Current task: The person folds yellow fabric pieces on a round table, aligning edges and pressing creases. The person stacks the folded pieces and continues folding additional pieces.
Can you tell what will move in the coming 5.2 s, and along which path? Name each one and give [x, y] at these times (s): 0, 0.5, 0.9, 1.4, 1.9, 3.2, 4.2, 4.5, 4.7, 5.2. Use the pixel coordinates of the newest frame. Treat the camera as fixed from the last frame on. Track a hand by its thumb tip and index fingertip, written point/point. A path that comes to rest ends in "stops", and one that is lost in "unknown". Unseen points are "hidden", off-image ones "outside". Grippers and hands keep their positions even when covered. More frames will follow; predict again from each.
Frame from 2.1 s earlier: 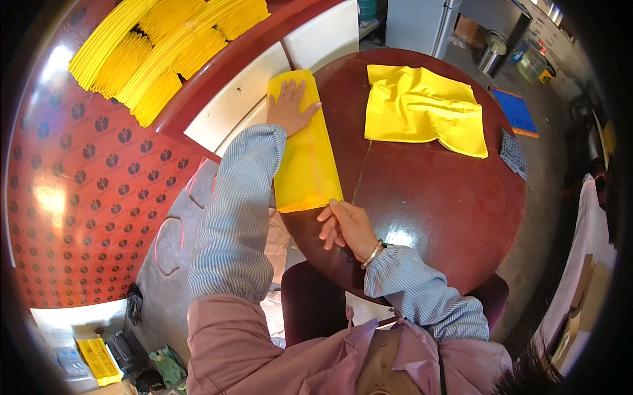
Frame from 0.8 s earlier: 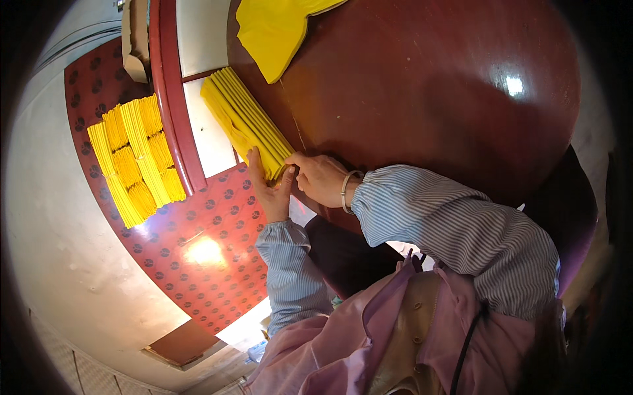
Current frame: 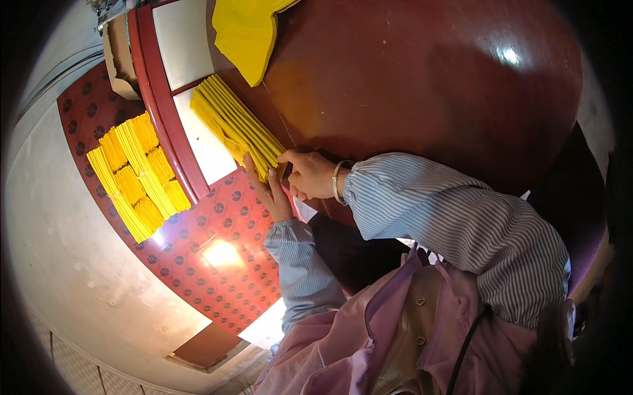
pile of unfolded yellow fabric sheets: [247, 30] [247, 30] [247, 30] [247, 30] [247, 30] [247, 30] outside [329, 45] [336, 74] [340, 76]
left hand: [270, 167]/[248, 154] [273, 165]/[247, 156] [268, 166]/[244, 156] [281, 165]/[246, 155] [276, 165]/[245, 157] [289, 163]/[250, 155] [354, 21]/outside [389, 128]/[399, 95] [407, 149]/[421, 130] [413, 127]/[423, 113]
right hand: [289, 177]/[283, 163] [288, 181]/[268, 158] [291, 183]/[279, 158] [289, 188]/[277, 158] [289, 193]/[274, 163] [301, 91]/[308, 89] unknown

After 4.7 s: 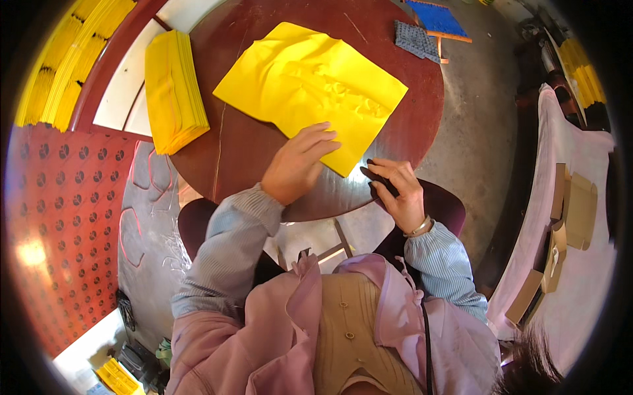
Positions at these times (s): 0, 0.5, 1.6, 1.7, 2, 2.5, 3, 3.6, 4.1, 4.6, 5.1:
left hand: [314, 159]/[335, 145] [320, 149]/[334, 141] [331, 151]/[332, 145] stops
right hand: [377, 183]/[373, 167] [360, 168]/[355, 157] [358, 162]/[356, 155] [358, 161]/[357, 155] [358, 158]/[359, 151] [358, 162]/[355, 153] [357, 159]/[359, 150] [358, 159]/[359, 154] stops

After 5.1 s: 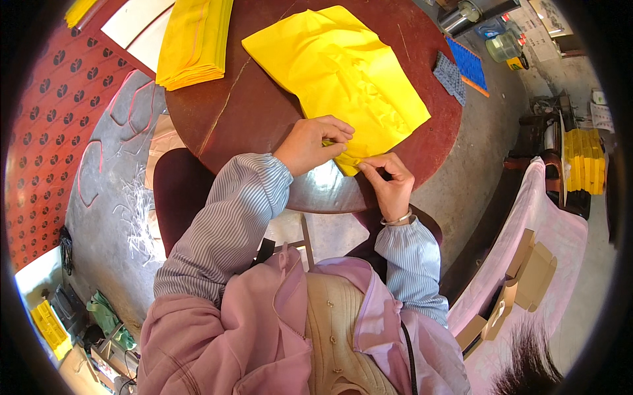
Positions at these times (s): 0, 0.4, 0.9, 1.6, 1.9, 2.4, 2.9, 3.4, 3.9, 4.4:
right hand: [361, 166]/[364, 160] [360, 165]/[366, 161] [360, 166]/[362, 160] [360, 168]/[364, 160] [359, 167]/[362, 161] [357, 169]/[366, 163] [361, 170]/[363, 164] [392, 151]/[393, 151] [446, 83]/[450, 82] [371, 182]/[376, 175]

